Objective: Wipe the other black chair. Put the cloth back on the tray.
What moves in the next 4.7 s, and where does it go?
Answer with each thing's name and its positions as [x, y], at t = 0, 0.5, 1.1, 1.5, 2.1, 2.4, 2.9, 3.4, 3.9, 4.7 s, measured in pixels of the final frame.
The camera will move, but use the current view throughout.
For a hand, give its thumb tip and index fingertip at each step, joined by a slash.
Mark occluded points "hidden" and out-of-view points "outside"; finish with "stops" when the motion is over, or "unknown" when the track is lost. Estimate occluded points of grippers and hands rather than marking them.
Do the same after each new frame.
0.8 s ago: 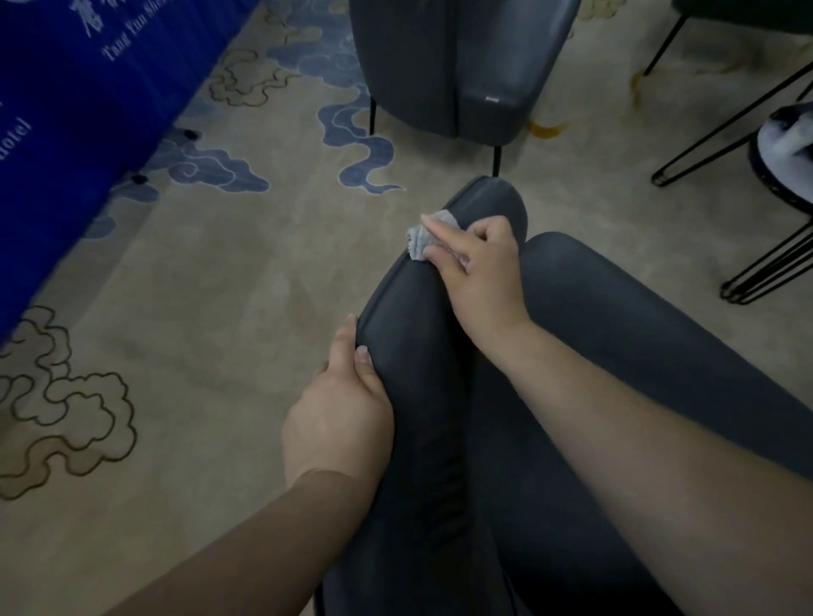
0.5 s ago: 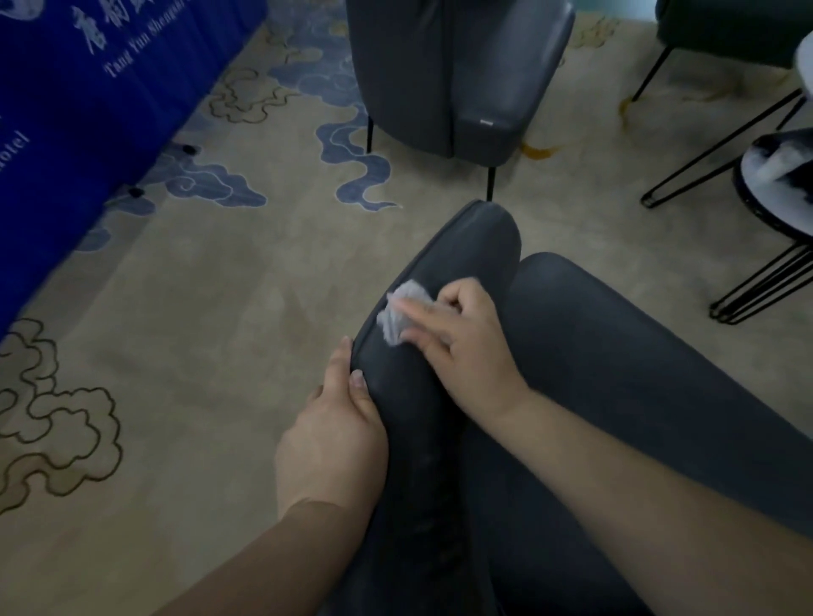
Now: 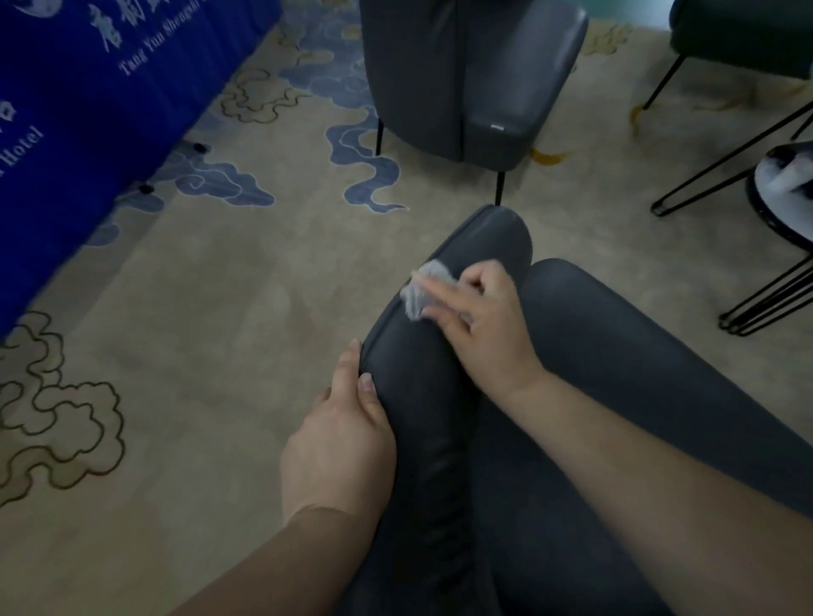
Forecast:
small gray cloth: [427, 290] [506, 196] [455, 242] [393, 380] [349, 485] outside [447, 517] [368, 296] [426, 150] outside
left hand: [363, 373]/[354, 331] [359, 371]/[351, 331] [345, 374]/[354, 355] [302, 381]/[348, 381] [261, 478]/[321, 449] [258, 511]/[318, 491] [265, 551]/[276, 472] [113, 318]/[159, 258] [194, 104]/[232, 80] outside
right hand: [427, 304]/[424, 267] [513, 199]/[511, 188] [454, 251]/[457, 218] [390, 402]/[379, 361] [350, 513]/[324, 466] outside [444, 532]/[434, 477] [355, 310]/[376, 254] [411, 158]/[441, 129] outside

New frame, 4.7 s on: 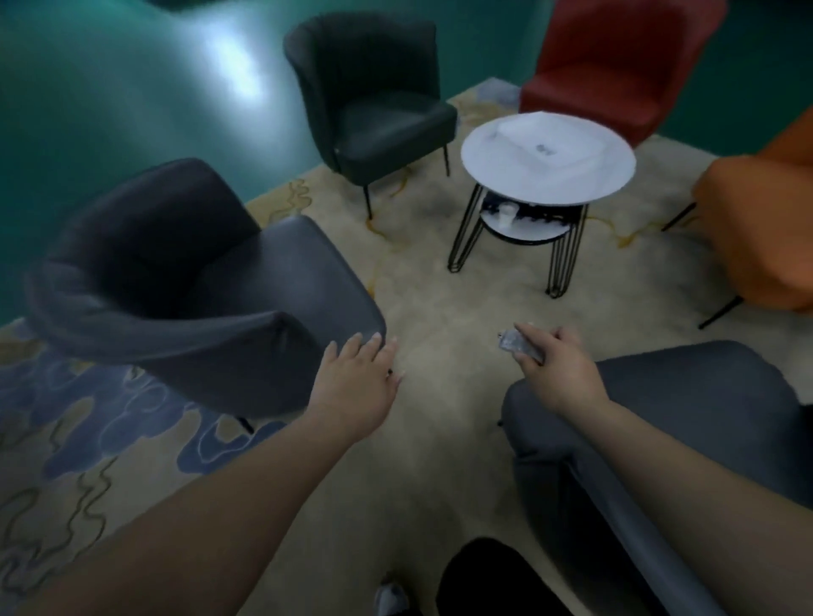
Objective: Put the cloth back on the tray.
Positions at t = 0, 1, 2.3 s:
small gray cloth: [520, 343] [539, 166] [570, 89]
left hand: [399, 367]/[392, 334] [467, 164]/[469, 153] [523, 78]/[529, 72]
right hand: [519, 350]/[521, 319] [529, 167]/[552, 152] [569, 82]/[588, 76]

